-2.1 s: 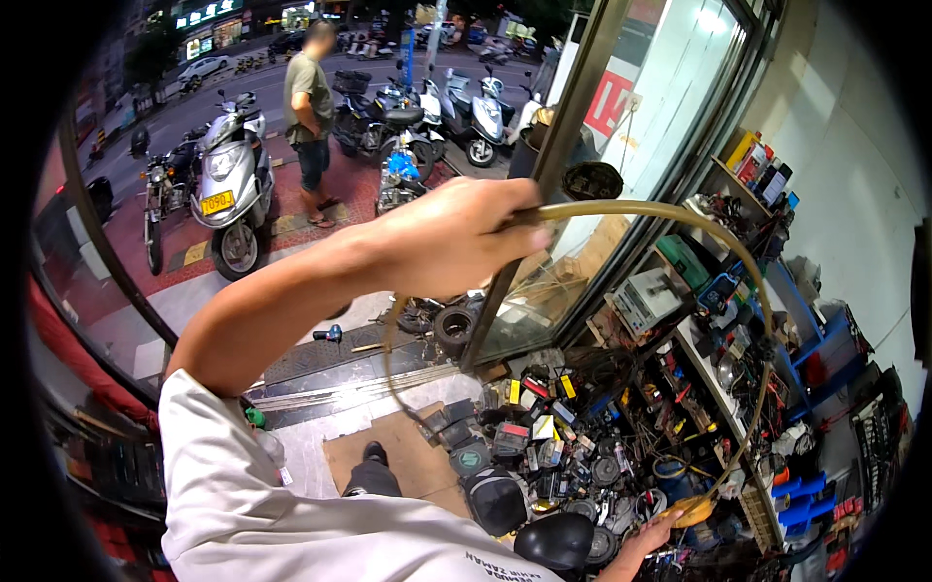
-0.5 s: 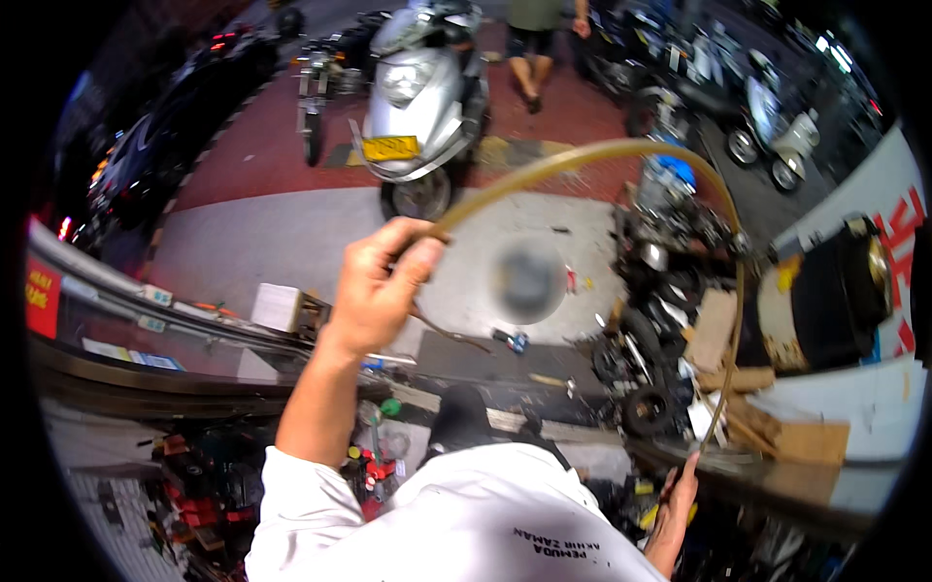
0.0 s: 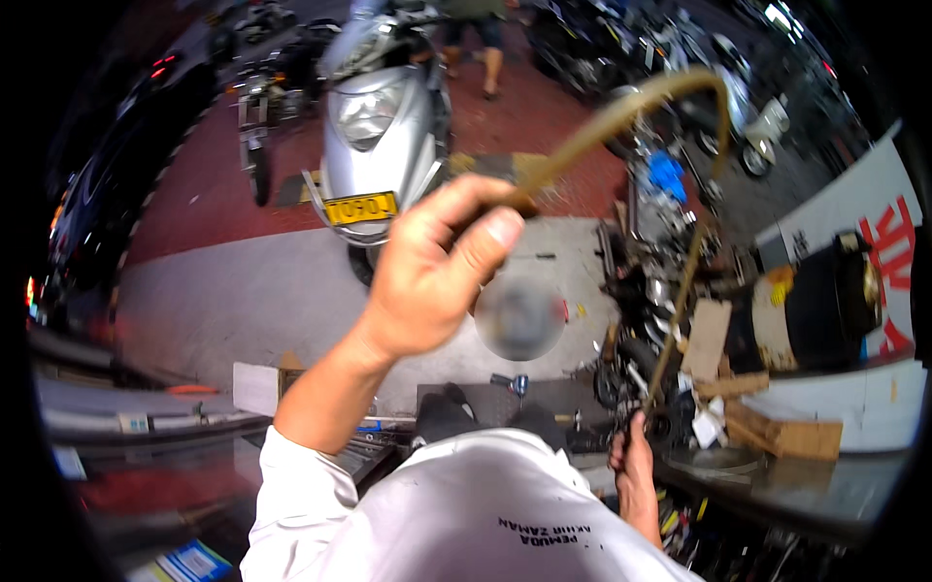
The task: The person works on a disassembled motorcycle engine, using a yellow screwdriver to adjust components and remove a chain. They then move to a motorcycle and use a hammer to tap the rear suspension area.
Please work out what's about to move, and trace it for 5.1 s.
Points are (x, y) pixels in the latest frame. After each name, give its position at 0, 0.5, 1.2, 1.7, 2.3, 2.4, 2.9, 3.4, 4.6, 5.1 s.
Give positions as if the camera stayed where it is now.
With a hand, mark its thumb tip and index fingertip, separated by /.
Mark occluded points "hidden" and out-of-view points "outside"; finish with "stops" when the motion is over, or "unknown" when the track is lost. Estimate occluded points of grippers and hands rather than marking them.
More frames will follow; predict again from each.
yellow air hose with orange inflator nozzle: (699, 80) (731, 77) (646, 90) (618, 56) (557, 41) (550, 35) (530, 20) (518, 16) outside outside
left hand: (511, 218)/(525, 210) (578, 33)/(574, 39) (573, 23)/(565, 28) outside/(537, 3) outside outside outside outside outside outside
right hand: (640, 414)/(624, 442) (661, 353)/(645, 383) (672, 297)/(678, 311) (606, 212)/(613, 226) (570, 134)/(578, 146) (549, 126)/(561, 136) (530, 71)/(528, 79) (516, 58)/(517, 65) (478, 25)/(473, 31) (491, 19)/(491, 24)

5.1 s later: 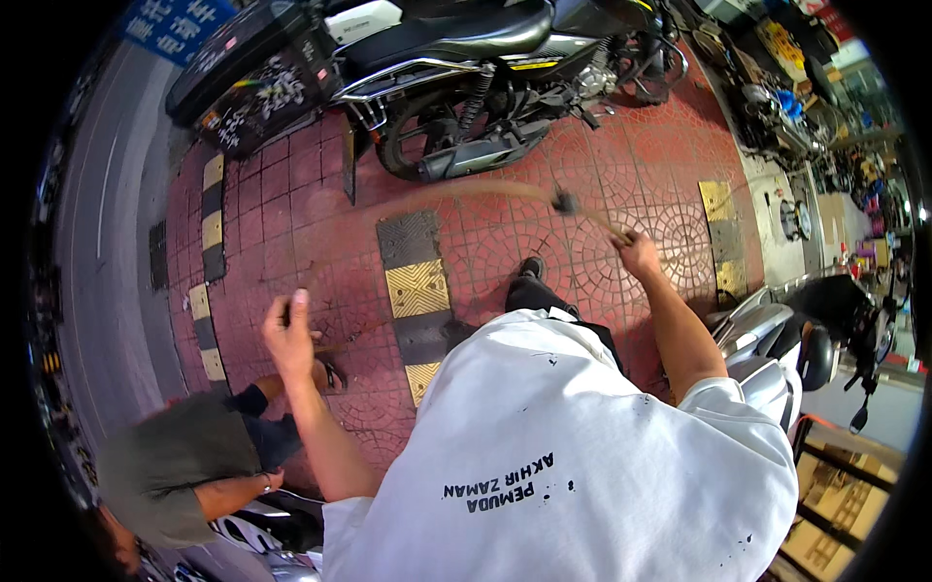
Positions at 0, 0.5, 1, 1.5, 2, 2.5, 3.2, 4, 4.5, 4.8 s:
yellow air hose with orange inflator nozzle: (488, 188) (555, 205) (540, 241) (581, 192) (582, 128) (633, 143) (545, 133) (523, 128) (516, 129) (512, 128)
left hand: (300, 291)/(305, 305) (413, 258)/(402, 265) (410, 198)/(451, 199) (429, 193)/(453, 193) (619, 206)/(618, 210) (478, 212)/(482, 214) (439, 112)/(442, 115) (468, 90)/(478, 96) (468, 94)/(469, 100) (464, 97)/(472, 102)
right hand: (612, 238)/(622, 238) (513, 237)/(514, 209) (570, 219)/(577, 228) (703, 205)/(708, 209) (572, 115)/(575, 133) (623, 132)/(622, 155) (530, 123)/(535, 134) (512, 117)/(515, 122) (506, 123)/(512, 126) (504, 124)/(511, 126)

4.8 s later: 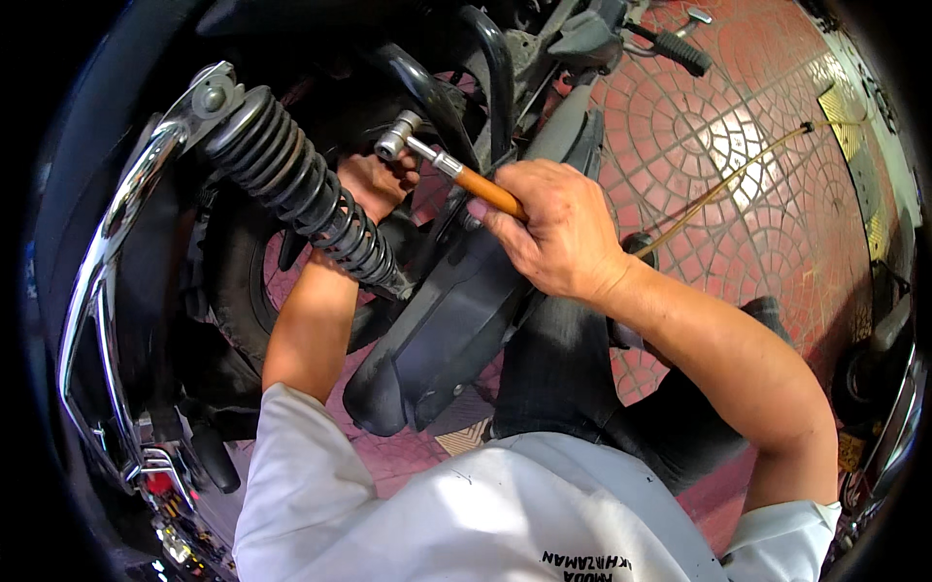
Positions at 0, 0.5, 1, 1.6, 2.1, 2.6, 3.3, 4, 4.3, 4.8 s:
yellow air hose with orange inflator nozzle: (517, 208) (509, 208) (513, 186) (505, 190) (490, 184) (529, 192) (518, 179) (513, 193) stops
left hand: (368, 142)/(393, 142) (366, 151)/(381, 158) (386, 133)/(408, 137) (392, 147)/(411, 150) (374, 154)/(399, 168) (369, 161)/(381, 157) (375, 141)/(387, 146) (362, 144)/(381, 149) (371, 163)/(372, 160) (376, 153)/(390, 151)
right hand: (483, 210)/(508, 200) (475, 214)/(513, 207) (497, 187)/(529, 192) (488, 191)/(509, 181) (477, 193)/(478, 181) (503, 210)/(520, 227) (449, 196)/(475, 176) (448, 218)/(461, 211) (440, 227)/(453, 217) (458, 230)/(464, 229)

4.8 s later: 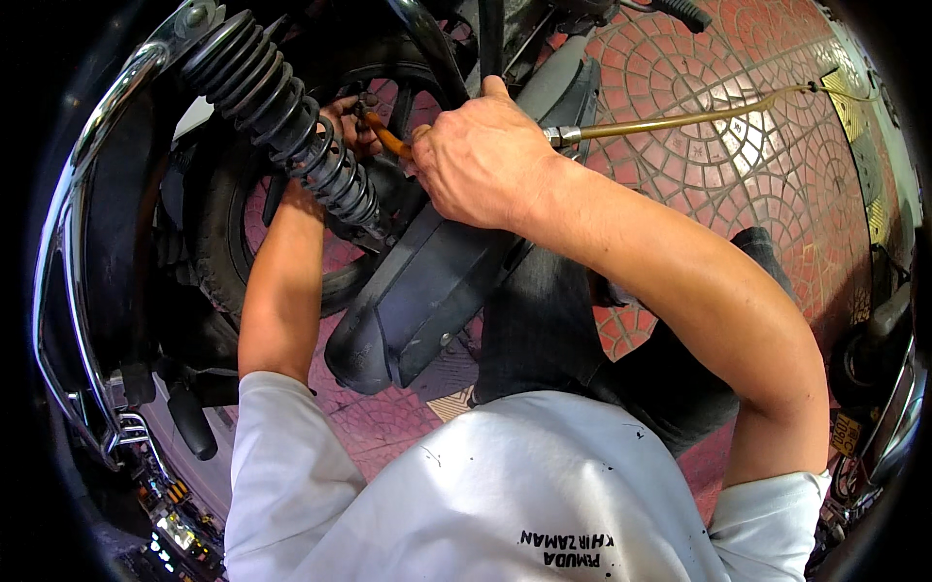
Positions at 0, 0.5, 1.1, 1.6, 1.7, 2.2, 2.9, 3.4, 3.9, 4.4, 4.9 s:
left hand: (360, 106)/(375, 105) (354, 110)/(370, 103) (355, 87)/(370, 98) stops
right hand: (442, 169)/(449, 170) (439, 163)/(457, 171) (438, 168)/(449, 160) (433, 162)/(449, 167) (433, 162)/(448, 165) (434, 165)/(451, 159) (421, 155)/(450, 147) stops

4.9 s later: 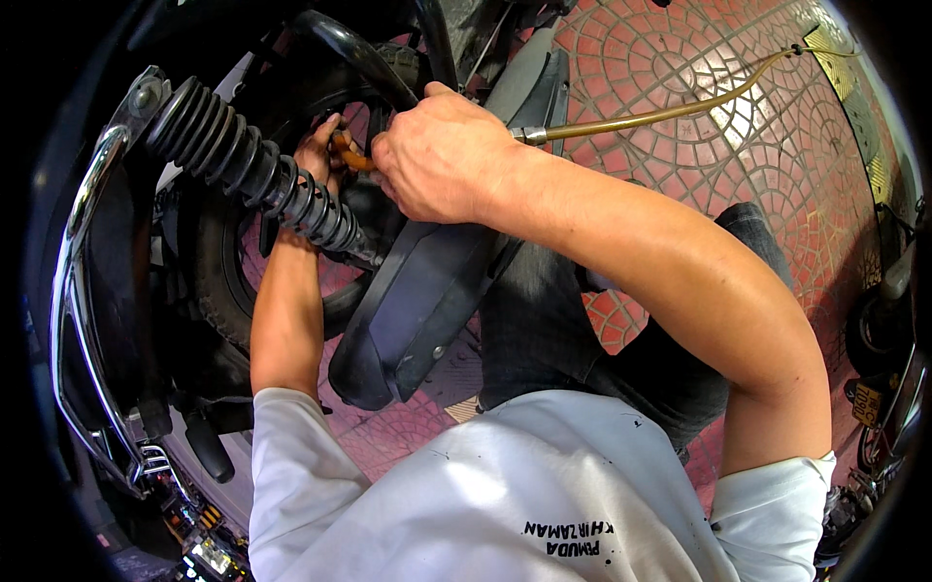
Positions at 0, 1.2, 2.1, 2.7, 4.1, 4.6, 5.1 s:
yellow air hose with orange inflator nozzle: (466, 144) (457, 144) (423, 101) (448, 132) stops
right hand: (389, 181)/(416, 168) (386, 179)/(412, 168) (381, 170)/(379, 161) (396, 175)/(399, 155) (395, 175)/(400, 161) stops

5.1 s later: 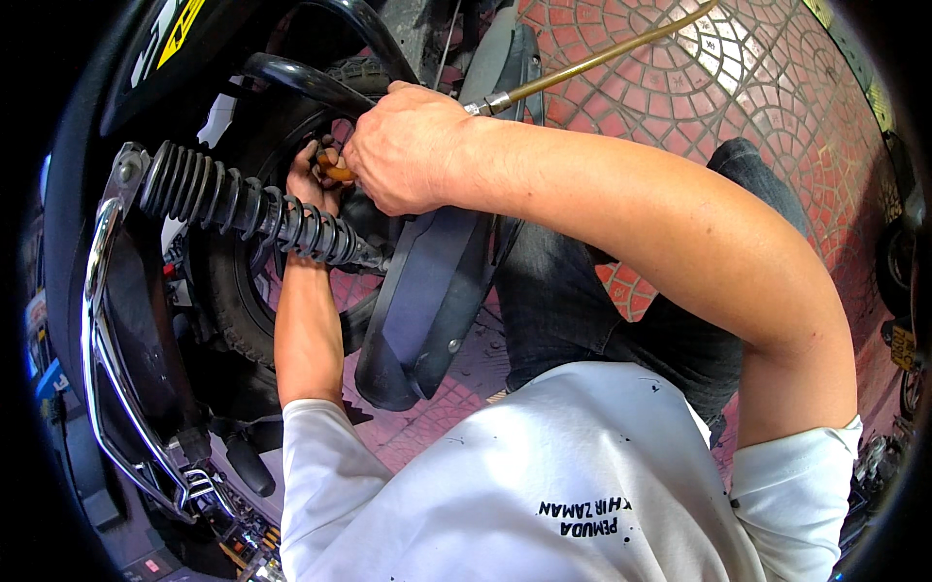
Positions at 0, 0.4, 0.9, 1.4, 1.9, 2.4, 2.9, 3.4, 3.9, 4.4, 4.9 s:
yellow air hose with orange inflator nozzle: (433, 131) (432, 130) (435, 130) (433, 132) (434, 131) (462, 98) outside (744, 12) outside outside outside
left hand: (310, 142)/(329, 140) (312, 140)/(330, 139) (312, 139)/(329, 140) (309, 141)/(330, 154) (316, 143)/(331, 155) (284, 200)/(297, 201) (250, 314)/(368, 279) (421, 190)/(593, 202) (341, 148)/(462, 69) (318, 148)/(327, 145) (312, 162)/(322, 144)
right hand: (382, 182)/(389, 167) (382, 182)/(391, 168) (385, 182)/(394, 170) (385, 188)/(390, 169) (374, 189)/(394, 162) (409, 128)/(417, 103) unknown

